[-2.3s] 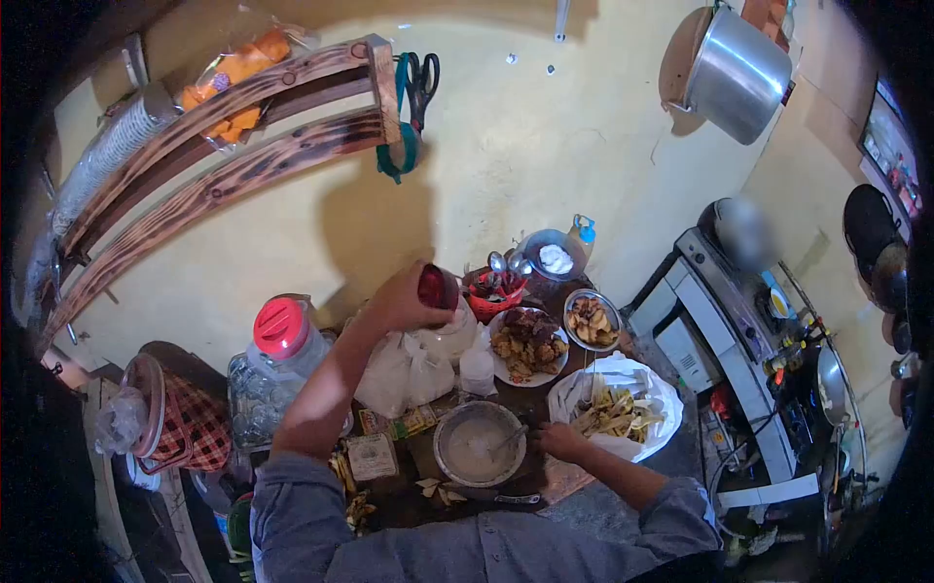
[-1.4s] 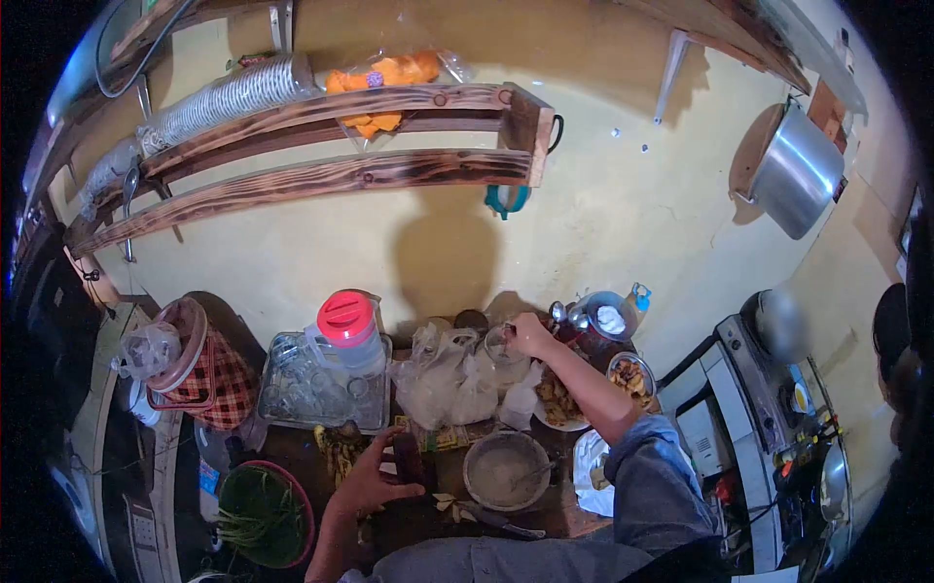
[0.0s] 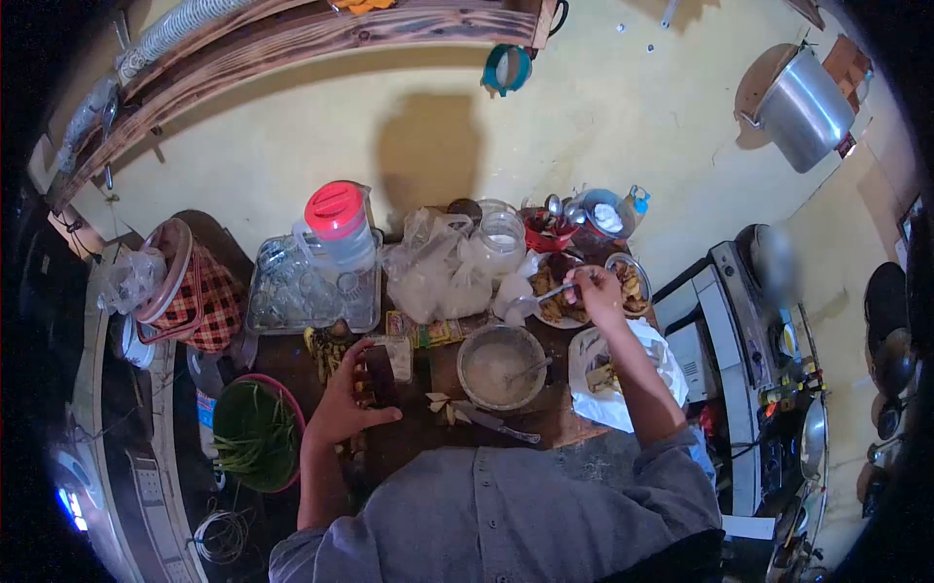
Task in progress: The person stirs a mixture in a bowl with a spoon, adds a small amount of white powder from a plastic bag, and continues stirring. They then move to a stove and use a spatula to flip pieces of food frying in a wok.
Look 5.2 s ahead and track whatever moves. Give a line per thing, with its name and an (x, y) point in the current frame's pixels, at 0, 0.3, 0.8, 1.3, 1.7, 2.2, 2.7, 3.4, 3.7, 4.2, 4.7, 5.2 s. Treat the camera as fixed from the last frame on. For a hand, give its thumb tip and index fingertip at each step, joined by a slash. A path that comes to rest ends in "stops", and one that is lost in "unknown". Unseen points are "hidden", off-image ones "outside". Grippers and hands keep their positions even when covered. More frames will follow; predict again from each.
dark red jar lid: (381, 376) (380, 388) (374, 395) (351, 391) (349, 390) (371, 399) (462, 288) (509, 227) (517, 228) (503, 227) stops
small metal spoon: (546, 296) (543, 316) (538, 321) (495, 232) (514, 229) (546, 287) (573, 368) (569, 374) (565, 361) (562, 353) stops
batter-coated mixing spoon: (530, 370) (530, 370) (530, 370) (530, 370) (530, 370) (530, 370) (530, 370) (530, 370) (530, 370) (530, 370) (513, 384) (523, 361)
left hand: (403, 416)/(374, 342) (402, 431)/(370, 354) (392, 436)/(361, 360) (371, 432)/(336, 361) (372, 429)/(334, 358) (392, 443)/(361, 370) (491, 323)/(464, 248) (513, 255)/(525, 212) (519, 267)/(529, 252) (462, 371)/(454, 354) (468, 381)/(466, 366) (463, 381)/(462, 366)
right hand: (579, 270)/(570, 278) (578, 297)/(569, 302) (561, 327)/(556, 328) (505, 224)/(507, 223) (532, 215)/(529, 220) (592, 281)/(580, 282) (611, 389)/(605, 382) (585, 390)/(582, 385) (568, 387)/(570, 378) (552, 367)/(560, 356) (523, 382)/(528, 381) (534, 354)/(536, 353)

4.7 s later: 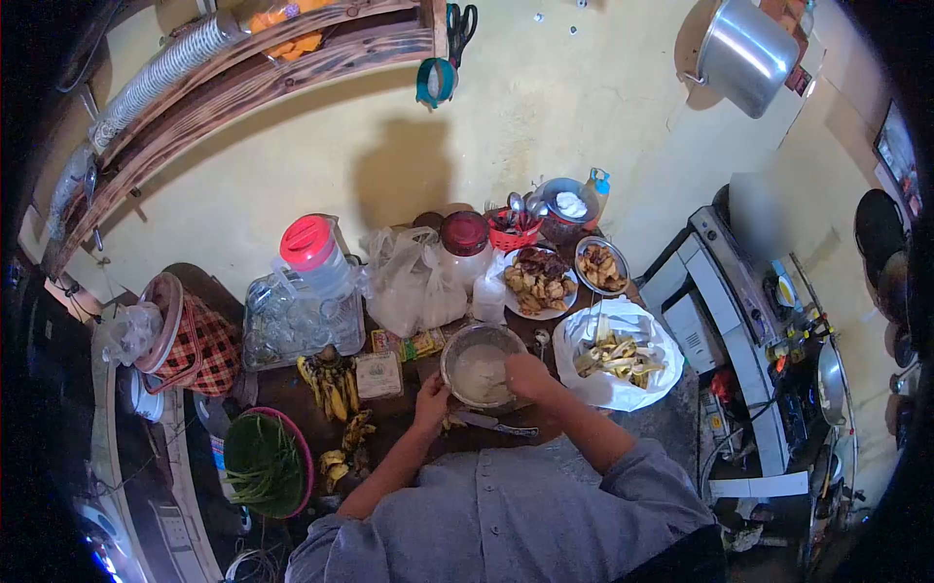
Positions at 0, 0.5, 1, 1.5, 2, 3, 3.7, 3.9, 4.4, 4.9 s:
batter-coated mixing spoon: (499, 380) (503, 356) (495, 368) (492, 358) (488, 349) (492, 353) hidden hidden hidden (467, 342)
right hand: (509, 377)/(514, 375) (512, 348)/(515, 347) (506, 355)/(508, 355) (495, 342)/(498, 343) (495, 340)/(493, 334) (499, 352)/(502, 349) (494, 337)/(497, 338) (486, 346)/(489, 347) (490, 341)/(491, 340) (481, 344)/(481, 340)

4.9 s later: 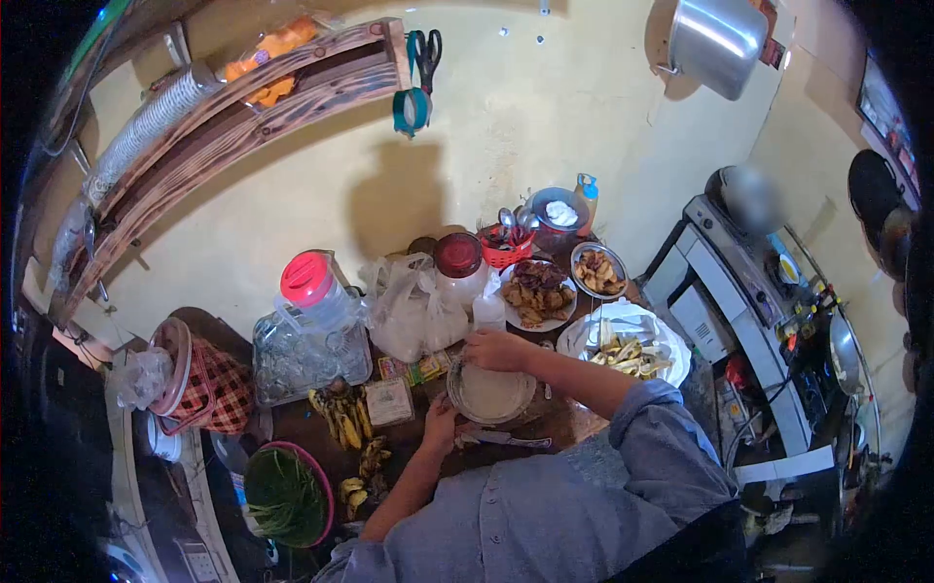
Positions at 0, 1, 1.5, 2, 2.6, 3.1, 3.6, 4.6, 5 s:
batter-coated mixing spoon: (470, 361) (510, 378) (497, 385) (495, 369) (494, 383) (493, 358) (506, 391) (505, 387) (506, 370)
right hand: (484, 362)/(484, 358) (522, 371)/(525, 371) (508, 380)/(512, 380) (511, 364)/(514, 364) (510, 376)/(512, 375) (509, 361)/(511, 360) (516, 385)/(520, 385) (519, 381)/(520, 380) (518, 372)/(522, 368)

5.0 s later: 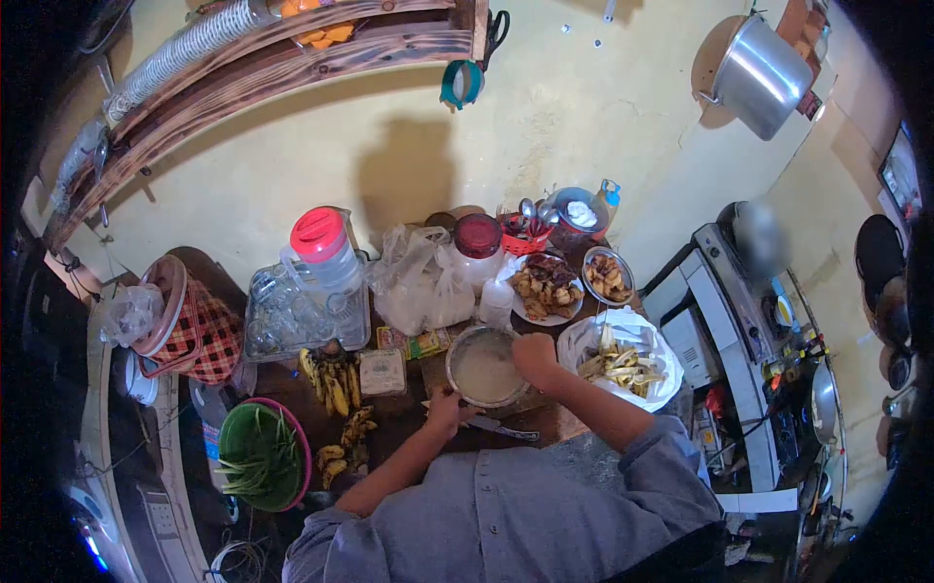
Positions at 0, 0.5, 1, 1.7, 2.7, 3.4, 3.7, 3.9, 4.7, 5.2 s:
batter-coated mixing spoon: (509, 357) (501, 375) (516, 378) (495, 351) (491, 362) (495, 341) (500, 374) (499, 339) (514, 373) (495, 364)
right hand: (521, 361)/(525, 357) (507, 380)/(512, 381) (518, 357)/(522, 358) (513, 350)/(517, 351) (503, 361)/(505, 361) (513, 352)/(514, 350) (509, 364)/(511, 366) (509, 348)/(507, 342) (524, 355)/(526, 354) (500, 370)/(502, 366)

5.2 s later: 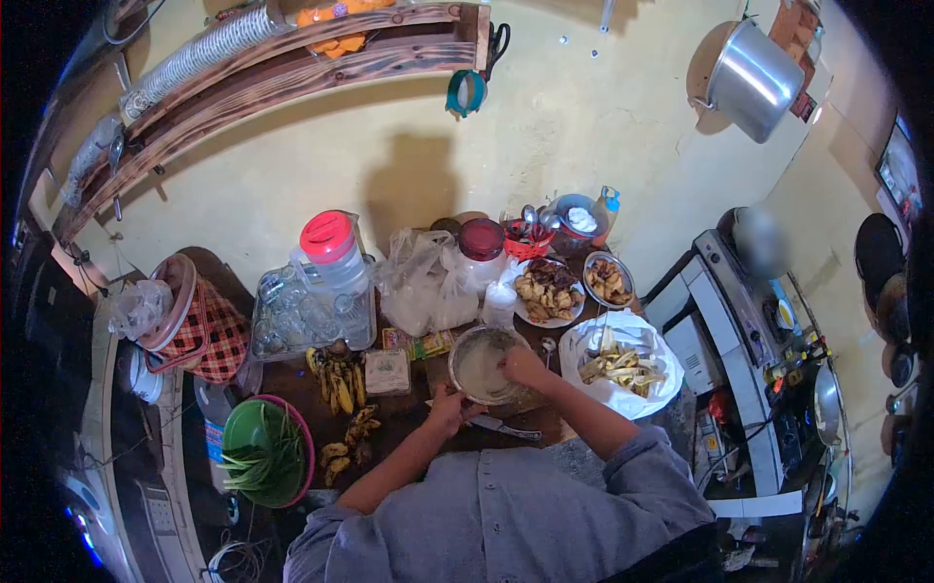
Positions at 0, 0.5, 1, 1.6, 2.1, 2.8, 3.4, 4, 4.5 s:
batter-coated mixing spoon: (498, 364) (493, 359) (494, 362) (488, 345) (496, 356) (506, 369) (506, 342) (500, 365) (499, 334)
right hand: (503, 369)/(505, 366) (506, 362)/(508, 361) (505, 362)/(509, 362) (497, 349)/(498, 345) (510, 352)/(517, 354) (516, 360)/(518, 361) (516, 345)/(518, 344) (511, 357)/(515, 356) (508, 340)/(507, 339)

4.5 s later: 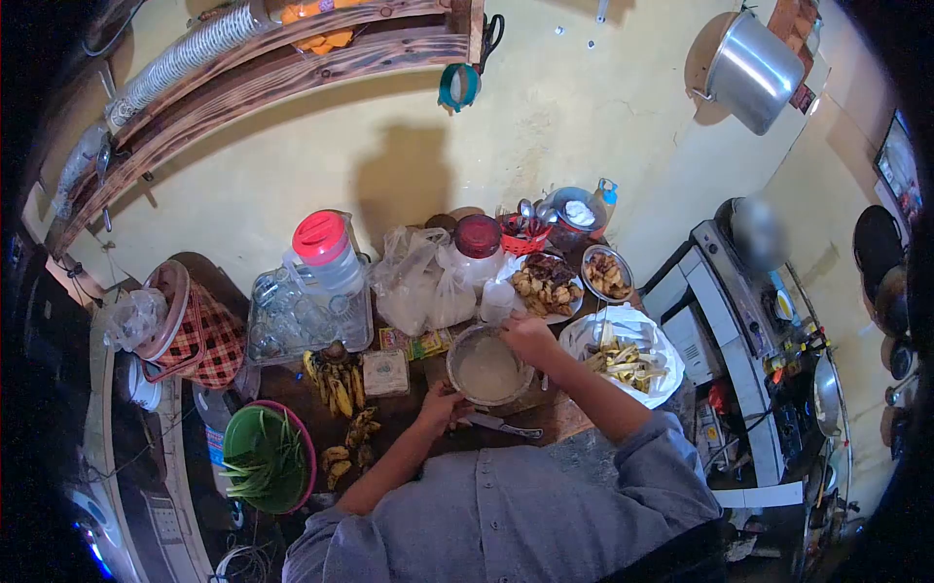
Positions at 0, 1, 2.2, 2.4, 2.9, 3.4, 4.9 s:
batter-coated mixing spoon: (498, 334) (516, 384) (497, 376) (504, 347) (497, 371) (517, 355) (525, 389)
left hand: (463, 392)/(459, 385) (463, 392)/(458, 386) (463, 390)/(459, 384) (464, 392)/(458, 386) (465, 393)/(461, 385) (464, 392)/(459, 386) (451, 380)/(437, 377)
right hand: (507, 340)/(507, 338) (517, 361)/(521, 359) (507, 368)/(511, 369) (528, 352)/(524, 347) (523, 375)/(514, 367) (555, 375)/(544, 360) (545, 408)/(544, 397)

